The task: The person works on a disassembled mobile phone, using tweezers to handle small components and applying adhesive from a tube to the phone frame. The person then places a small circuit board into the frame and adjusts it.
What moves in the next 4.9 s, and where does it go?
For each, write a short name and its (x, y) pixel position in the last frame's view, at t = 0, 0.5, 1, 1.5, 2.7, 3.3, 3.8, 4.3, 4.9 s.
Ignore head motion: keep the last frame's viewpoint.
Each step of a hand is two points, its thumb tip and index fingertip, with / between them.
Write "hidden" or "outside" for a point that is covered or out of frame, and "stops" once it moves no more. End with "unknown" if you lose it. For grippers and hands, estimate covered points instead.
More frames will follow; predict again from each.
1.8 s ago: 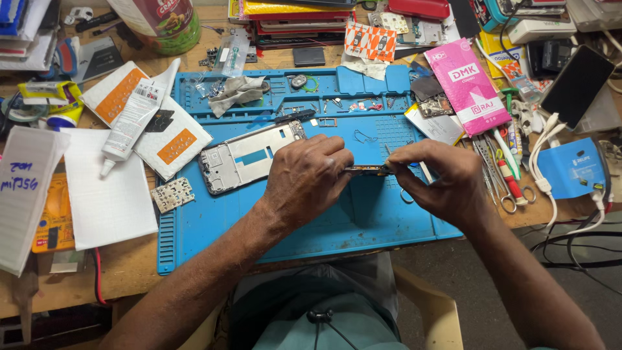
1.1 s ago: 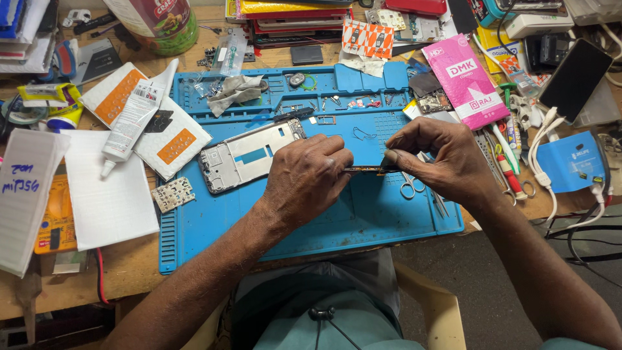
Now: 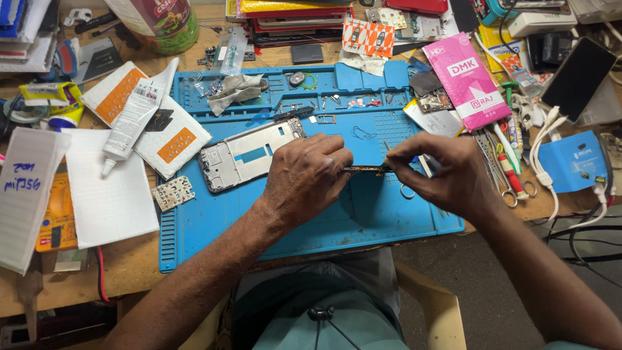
right hand: (393, 168)/(395, 156) (390, 152)/(389, 142) (391, 156)/(390, 136) (393, 161)/(398, 145) (392, 157)/(387, 131) (392, 155)/(388, 130) (394, 163)/(393, 144) (396, 167)/(390, 157) (398, 171)/(389, 171)

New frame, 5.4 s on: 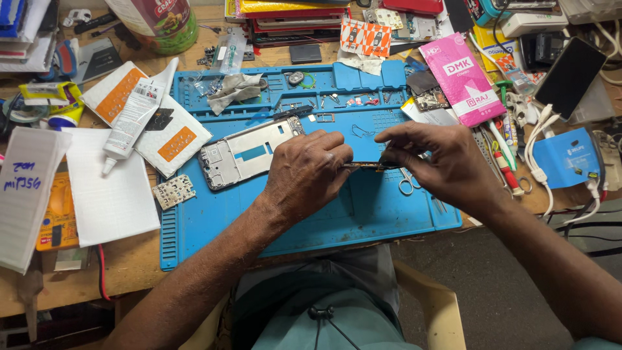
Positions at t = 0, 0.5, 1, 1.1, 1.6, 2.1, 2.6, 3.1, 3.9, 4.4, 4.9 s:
right hand: (389, 157)/(380, 139) (401, 156)/(398, 136) (398, 163)/(396, 151) (396, 163)/(395, 152) (393, 173)/(382, 172) (389, 163)/(382, 150) (389, 157)/(382, 140) (390, 156)/(384, 134) (394, 158)/(396, 137) stops

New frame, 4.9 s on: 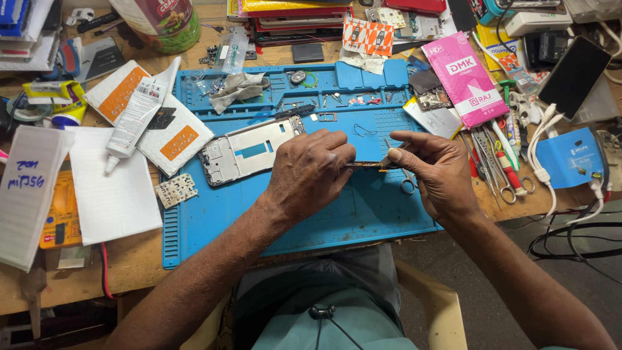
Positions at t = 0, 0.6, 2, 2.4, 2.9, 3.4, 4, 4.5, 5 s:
phone frame with grey and orange inner plate: (353, 164) (353, 164) (353, 164) (340, 123) (224, 101) (228, 114) (217, 117) stops
small gold flex cable: hidden hidden hidden (335, 208) (333, 214) (354, 209) (350, 218) (347, 214) (339, 196)
left hand: (351, 171)/(342, 164) (351, 170)/(343, 163) (348, 173)/(343, 164) (328, 126)/(321, 123) (215, 83)/(204, 74) (217, 102)/(207, 89) (335, 219)/(336, 212) (331, 218)/(324, 209) (306, 198)/(311, 190)
right hand: (394, 156)/(393, 136) (393, 156)/(393, 136) (383, 155)/(382, 138) (415, 159)/(414, 146) (348, 217)/(345, 204) (358, 208)/(357, 201) (360, 214)/(364, 217) (360, 211)/(365, 213) (356, 199)/(358, 192)

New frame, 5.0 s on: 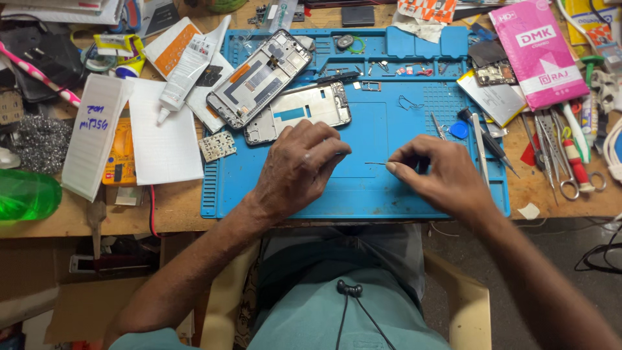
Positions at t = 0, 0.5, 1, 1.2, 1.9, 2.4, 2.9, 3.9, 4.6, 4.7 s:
left hand: (342, 160)/(348, 152) (336, 167)/(361, 159) (338, 170)/(363, 161) (339, 172)/(362, 162) (338, 171)/(364, 163) (339, 171)/(364, 162) (338, 168)/(364, 161) (339, 167)/(366, 160) (348, 161)/(365, 155) (352, 159)/(359, 149)
right hand: (393, 170)/(396, 163) (388, 151)/(399, 158) (391, 155)/(396, 155) stops

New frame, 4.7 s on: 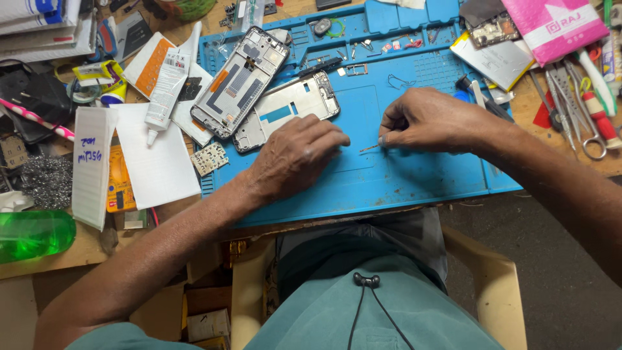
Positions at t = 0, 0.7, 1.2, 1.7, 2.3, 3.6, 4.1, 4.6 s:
phone frame with grey and orange inner plate: (240, 83) (240, 83) (240, 83) (240, 83) (249, 68) (192, 74) stops
silver phone frame with rectangular cutouts: (286, 110) (286, 110) (286, 110) (286, 110) (286, 110) (304, 123) (329, 126) (339, 129)
small gold flex cable: (369, 149) (373, 140) (369, 136) (373, 138) (383, 120) stops
left hand: (339, 156)/(345, 144) (354, 144)/(348, 149) (345, 143)/(344, 140) (342, 156)/(339, 122) (243, 104)/(207, 42) (311, 152)/(296, 92) (327, 162)/(318, 99) (303, 158)/(301, 119)
right hand: (385, 145)/(393, 143) (395, 133)/(390, 135) (382, 141)/(390, 143) (374, 148)/(379, 142) (402, 123)/(406, 106) outside unknown

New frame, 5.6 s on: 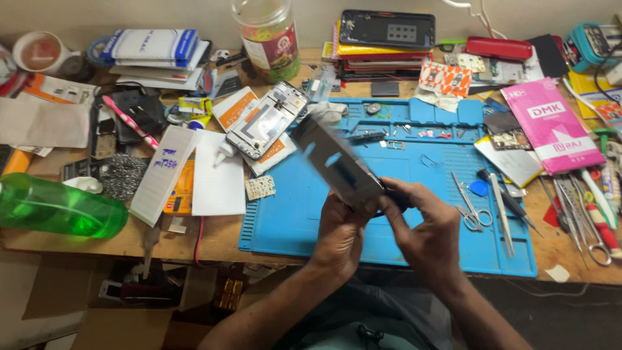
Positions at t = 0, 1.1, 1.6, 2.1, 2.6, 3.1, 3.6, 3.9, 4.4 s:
silver phone frame with rectangular cutouts: (338, 165) (342, 200) stops
white adhesive tube: (226, 150) (226, 150) (226, 150) (226, 150) (226, 150) (226, 150) (199, 119) (251, 132) (412, 257)
left hand: (366, 209)/(356, 184) (314, 229)/(302, 179) (313, 221)/(302, 172) (222, 137)/(217, 129) (350, 117)/(350, 105) (201, 111)/(197, 97) (194, 139)/(177, 124) (229, 170)/(222, 154) (350, 254)/(350, 246)
right hand: (380, 205)/(384, 177) (391, 180)/(386, 170) (456, 185)/(456, 175) (494, 183)/(499, 177) (577, 171)/(580, 154) unknown

